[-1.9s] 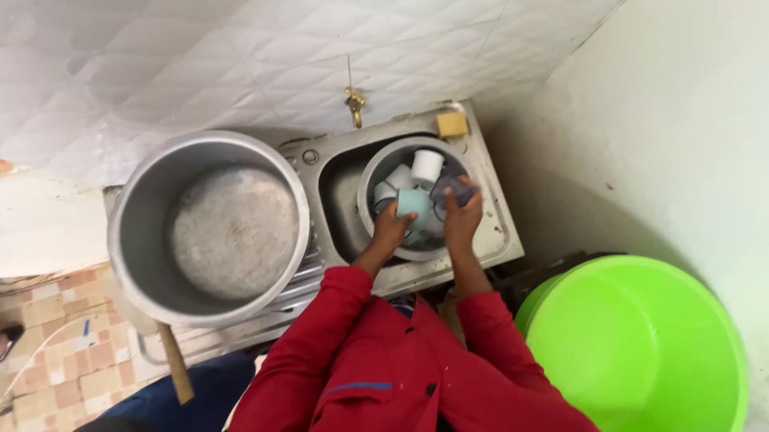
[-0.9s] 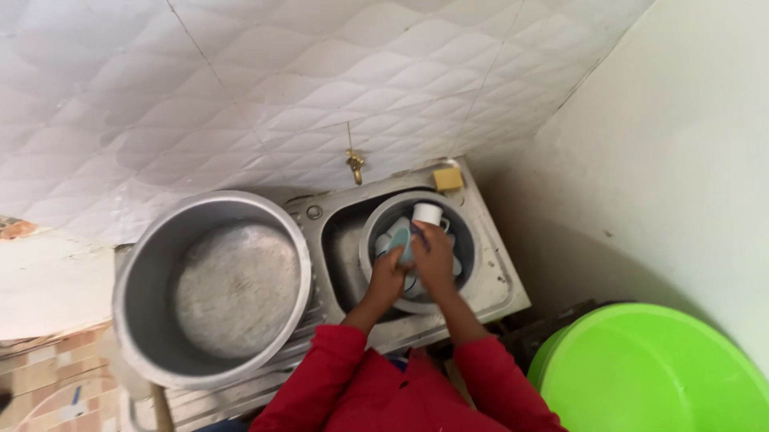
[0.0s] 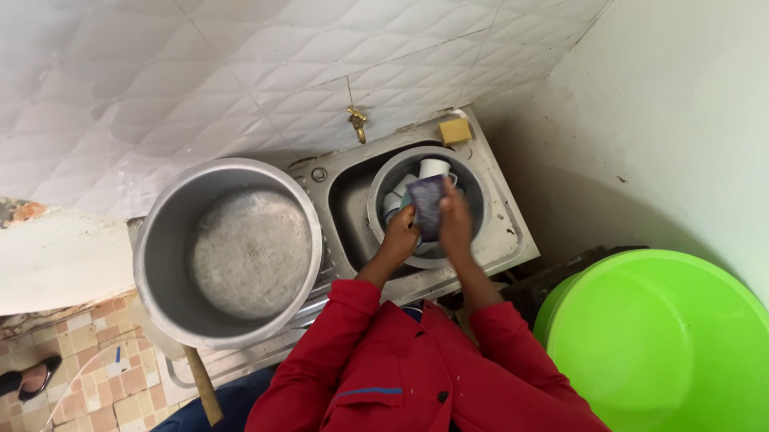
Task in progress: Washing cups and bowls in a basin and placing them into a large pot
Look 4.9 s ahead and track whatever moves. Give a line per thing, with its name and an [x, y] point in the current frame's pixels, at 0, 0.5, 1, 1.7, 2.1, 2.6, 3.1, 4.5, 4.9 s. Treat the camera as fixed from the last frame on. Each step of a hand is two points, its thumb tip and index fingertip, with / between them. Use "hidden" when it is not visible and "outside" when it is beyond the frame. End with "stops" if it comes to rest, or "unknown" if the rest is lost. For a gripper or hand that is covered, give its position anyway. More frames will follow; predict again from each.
light blue plastic cup: [410, 204] [406, 213] [402, 223] [414, 219] [413, 219] [417, 230] [399, 218] [409, 214] [417, 210]
purple scouring pad: [428, 204] [410, 210] [418, 216] [435, 207] [435, 206] [424, 205] [417, 204] [424, 191] [444, 198]
left hand: [419, 223]/[430, 201] [409, 240]/[424, 220] [414, 242]/[423, 223] [415, 231]/[417, 204] [413, 235]/[417, 206] [417, 251]/[427, 241] [412, 237]/[419, 243] [396, 208]/[410, 202] [389, 192]/[415, 206]
right hand: [443, 200]/[443, 179] [417, 215]/[422, 215] [430, 214]/[421, 214] [448, 198]/[441, 197] [450, 197]/[443, 197] [425, 199]/[419, 196] [412, 229]/[404, 210] [429, 184]/[419, 175] [435, 189]/[441, 197]

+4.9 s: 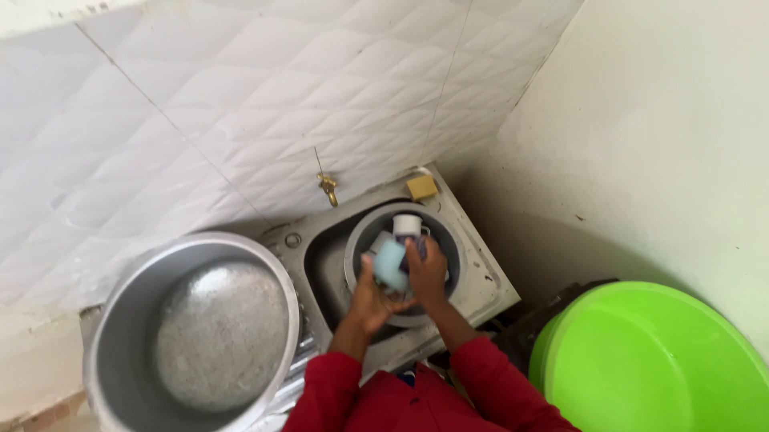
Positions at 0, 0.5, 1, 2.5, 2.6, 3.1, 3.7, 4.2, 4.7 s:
light blue plastic cup: [390, 264] [377, 281] [377, 274] [376, 292] [373, 296] [369, 298] [347, 278] [360, 269] [366, 294]
purple scouring pad: [416, 250] [395, 279] [391, 288] [381, 293] [377, 295] [388, 286] [417, 277] [402, 312] [356, 318]
left hand: [361, 249]/[389, 260] [369, 258]/[372, 252] [366, 257]/[371, 248] [359, 270]/[375, 268] [354, 268]/[370, 273] [365, 266]/[369, 263] [322, 262]/[350, 261] [401, 284]/[382, 266] [344, 310]/[345, 301]
right hand: [406, 241]/[413, 249] [365, 320]/[372, 294] [369, 289]/[384, 302] [368, 312]/[363, 290] [359, 316]/[365, 298] [354, 321]/[370, 295] [407, 290]/[421, 300] [389, 265]/[402, 282] [379, 285]/[376, 270]

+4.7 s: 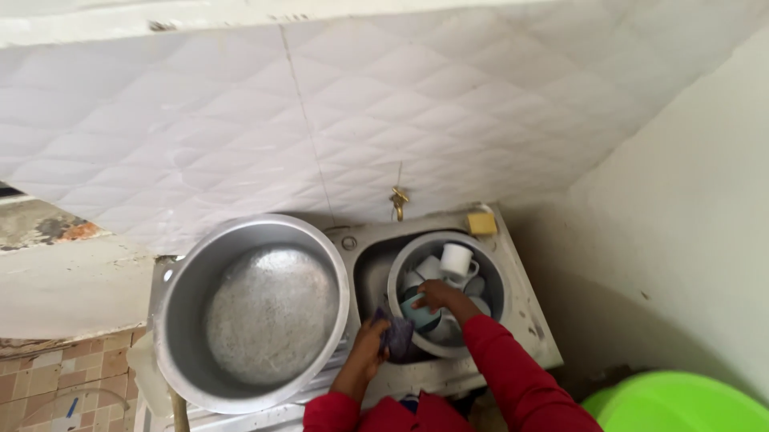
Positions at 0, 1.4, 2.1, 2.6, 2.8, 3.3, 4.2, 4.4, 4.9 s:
light blue plastic cup: [419, 311] [423, 285] [240, 339] stops
purple scouring pad: [394, 334] [410, 344] [423, 302] [454, 257] [475, 276] [472, 304] [421, 306] hidden hidden
white enamel mug with blue rim: [455, 259] [455, 259] [455, 259] [452, 267] [449, 261] [427, 304] [426, 293] [434, 276] [445, 271]
left hand: [386, 322]/[387, 315] [398, 324]/[398, 326] [430, 345]/[429, 315] [409, 328]/[415, 326] [405, 312]/[411, 314] [426, 274]/[433, 283] [444, 256]/[440, 279] [439, 253]/[434, 262] [424, 275]/[413, 250]
right hand: [419, 308]/[417, 294] [442, 278]/[431, 275] [422, 309]/[426, 294] [446, 265]/[458, 252] [468, 253]/[468, 257] [465, 310]/[462, 287] [412, 310]/[415, 311] [411, 296]/[420, 313] [424, 281]/[436, 287]

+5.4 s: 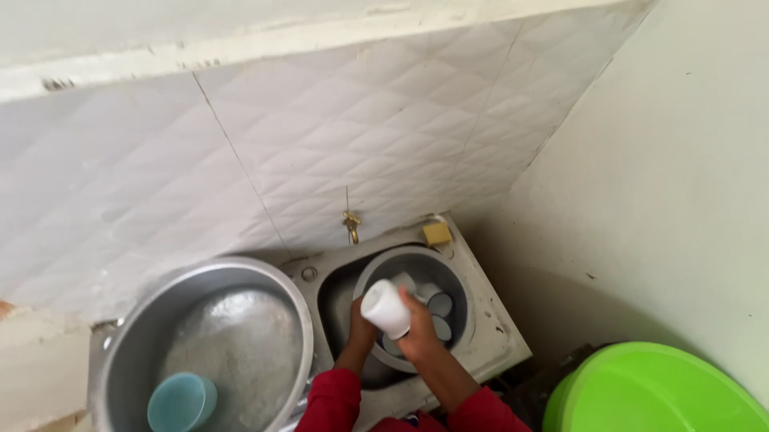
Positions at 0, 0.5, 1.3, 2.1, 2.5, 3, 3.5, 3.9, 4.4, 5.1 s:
purple scouring pad: hidden [370, 300] [418, 284] [377, 297] [398, 283] [409, 309] [404, 267] [422, 276] [393, 299] [396, 308]
white enamel mug with blue rim: [387, 308] [392, 286] [393, 311] [371, 304] [386, 313] [383, 297] [393, 298] [396, 295] [383, 285] [383, 282]
left hand: [372, 298]/[372, 286] [377, 309]/[383, 299] [367, 289]/[384, 289] [360, 296]/[372, 304] [364, 296]/[374, 322] [351, 290]/[359, 303] [391, 299]/[390, 286] [376, 287]/[392, 278] [375, 282]/[392, 285] [368, 283]/[388, 284]
right hand: [401, 286]/[388, 289] [365, 316]/[381, 308] [410, 288]/[416, 296] [375, 303]/[365, 291] [396, 282]/[395, 284] [402, 283]/[396, 274] [396, 269]/[397, 257] [421, 281]/[426, 273] [394, 295]/[388, 286] [380, 309]/[380, 303]

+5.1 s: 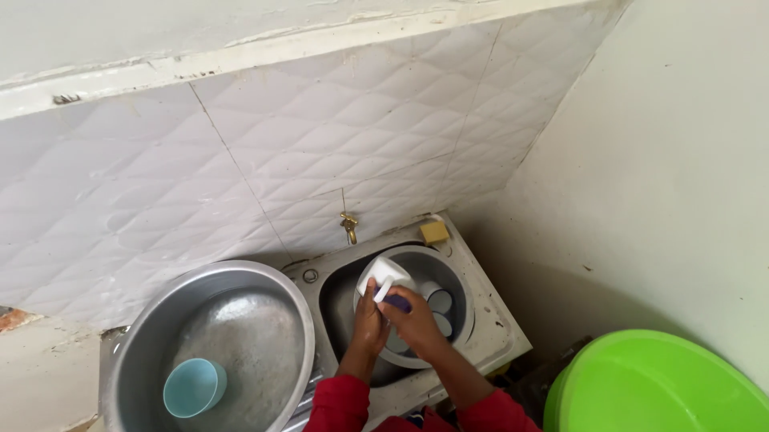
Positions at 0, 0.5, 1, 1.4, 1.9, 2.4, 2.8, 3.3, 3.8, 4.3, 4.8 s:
purple scouring pad: [398, 302] [407, 287] [404, 277] [403, 282] [432, 285] [401, 285] [427, 272] [399, 305] [396, 315] [399, 316] [399, 337]
white enamel mug with blue rim: [384, 278] [383, 285] [383, 295] [383, 297] [404, 311] [379, 297] [394, 287] [382, 281] [386, 276] [388, 284] [385, 287]
left hand: [370, 280]/[389, 281] [389, 283]/[404, 289] [387, 291]/[393, 286] [360, 285]/[380, 303] [376, 285]/[414, 300] [394, 299]/[385, 312] [395, 281]/[369, 284] [374, 279]/[369, 273] [375, 288]/[369, 261] [372, 293]/[372, 259] [369, 294]/[372, 265]
right hand: [383, 303]/[382, 298] [393, 275]/[399, 280] [394, 279]/[393, 281] [395, 283]/[398, 282] [421, 279]/[422, 280] [393, 285]/[395, 284] [420, 267]/[420, 270] [381, 310]/[384, 306] [382, 312]/[388, 307] [385, 323]/[378, 311] [382, 323]/[383, 317]

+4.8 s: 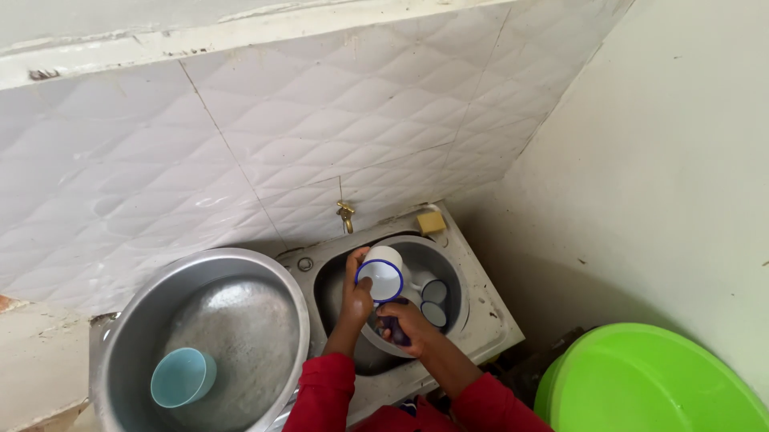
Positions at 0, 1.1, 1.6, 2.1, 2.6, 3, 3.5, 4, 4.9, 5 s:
purple scouring pad: [394, 325] [382, 306] [395, 330] [377, 341] [378, 332] [373, 348] [367, 327] [377, 339] [385, 331] hidden
white enamel mug with blue rim: [381, 275] [367, 275] [402, 287] [414, 259] [409, 254] [415, 263] [407, 268] [327, 303] [267, 313] [267, 313]
left hand: [365, 282]/[368, 252] [381, 295]/[386, 290] [391, 294]/[391, 301] [373, 314]/[378, 318] [371, 309]/[377, 311] [368, 318]/[372, 324] [361, 299]/[361, 311] [376, 319]/[368, 321] [370, 312]/[365, 309] [365, 315]/[367, 313]
right hand: [377, 311]/[379, 305] [389, 279]/[390, 286] [413, 289]/[419, 276] [421, 262]/[427, 243] [405, 252]/[407, 260] [386, 271]/[407, 247] [421, 251]/[419, 252] [341, 287]/[330, 281] [382, 294]/[382, 287] [380, 293]/[378, 286]

